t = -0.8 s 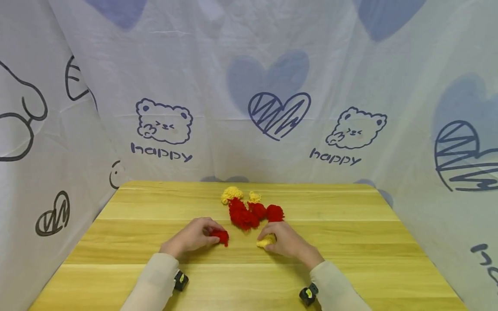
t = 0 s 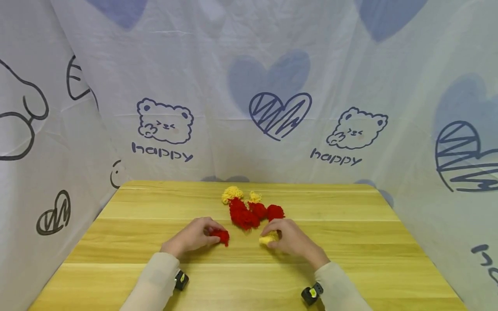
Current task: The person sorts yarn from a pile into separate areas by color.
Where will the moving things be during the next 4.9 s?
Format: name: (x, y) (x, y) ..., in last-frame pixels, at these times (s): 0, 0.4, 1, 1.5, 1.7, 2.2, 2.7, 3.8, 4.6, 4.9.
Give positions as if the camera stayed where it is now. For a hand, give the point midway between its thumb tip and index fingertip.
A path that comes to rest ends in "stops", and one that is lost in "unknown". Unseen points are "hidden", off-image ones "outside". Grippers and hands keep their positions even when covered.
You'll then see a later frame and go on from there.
small yellow yarn bundle: (268, 238) (274, 235) (290, 229) (304, 227) (308, 226) (323, 225) (335, 224) (355, 223) (366, 227) (365, 229)
right hand: (261, 237) (266, 233) (283, 227) (296, 225) (301, 224) (313, 222) (326, 221) (344, 220) (355, 223) (354, 225)

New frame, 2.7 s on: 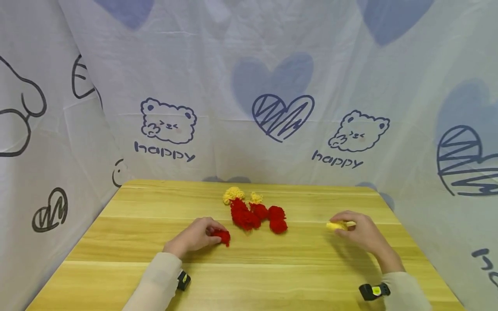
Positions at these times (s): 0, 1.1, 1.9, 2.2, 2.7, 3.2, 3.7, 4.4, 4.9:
small red yarn bundle: (222, 236) (221, 237) (221, 236) (222, 236) (221, 236) (221, 236) (217, 236) (202, 232) (189, 233)
small yellow yarn bundle: (336, 225) (356, 225) (367, 230) stops
left hand: (224, 232) (223, 231) (223, 231) (223, 231) (223, 231) (223, 231) (219, 231) (205, 228) (193, 229)
right hand: (327, 222) (345, 222) (356, 226) stops

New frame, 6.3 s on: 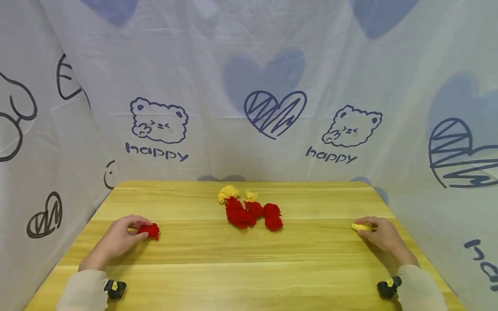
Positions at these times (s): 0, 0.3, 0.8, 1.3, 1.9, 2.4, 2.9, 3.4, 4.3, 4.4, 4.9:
small red yarn bundle: (149, 231) (148, 232) (144, 236) (139, 235) (134, 237) stops
left hand: (154, 227) (153, 228) (152, 230) (146, 230) (139, 233) (139, 232) (142, 226) (170, 213) (215, 212) (217, 213) (229, 213)

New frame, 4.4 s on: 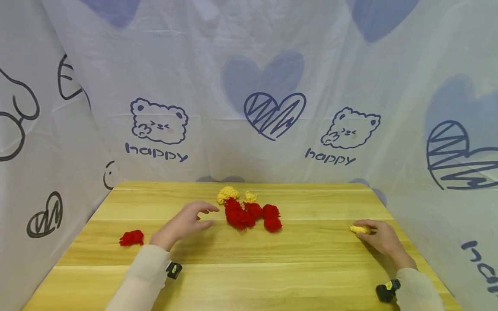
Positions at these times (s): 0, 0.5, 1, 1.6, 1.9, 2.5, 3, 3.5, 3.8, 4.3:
large red yarn clump: (238, 215) (238, 215) (240, 217) (238, 222) (237, 224) (224, 224) (211, 217) (198, 218) (184, 219) (167, 223)
left hand: (216, 213) (228, 213) (241, 213) (238, 221) (236, 222) (225, 224) (213, 219) (200, 219) (186, 219) (171, 222)

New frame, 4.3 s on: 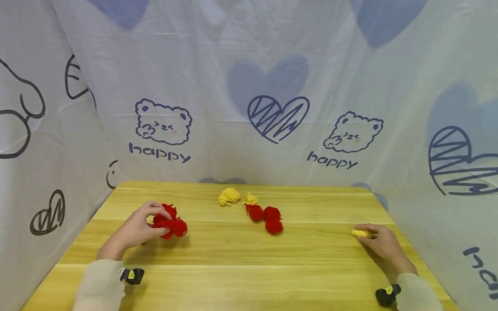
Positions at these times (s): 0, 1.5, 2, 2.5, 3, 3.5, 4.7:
large red yarn clump: (169, 223) (160, 231) (158, 233) (158, 235) stops
left hand: (173, 222) (163, 228) (163, 229) (162, 231) (159, 233) (160, 233) (224, 225)

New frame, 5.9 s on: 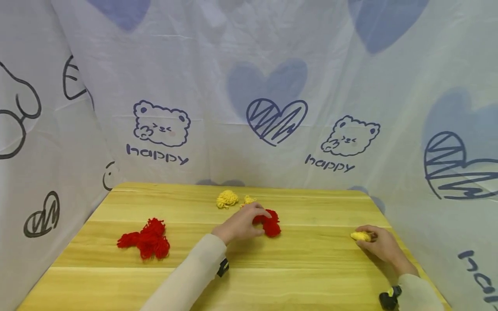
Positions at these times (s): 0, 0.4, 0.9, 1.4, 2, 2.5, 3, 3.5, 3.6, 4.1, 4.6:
red yarn ball: (257, 219) (257, 216) (252, 218) (246, 218) (234, 221) (223, 222) (206, 221) (191, 222) (188, 222) (176, 222) (171, 228)
left hand: (264, 221) (259, 216) (255, 218) (250, 220) (237, 222) (226, 222) (210, 222) (195, 224) (192, 224) (182, 224) (178, 228)

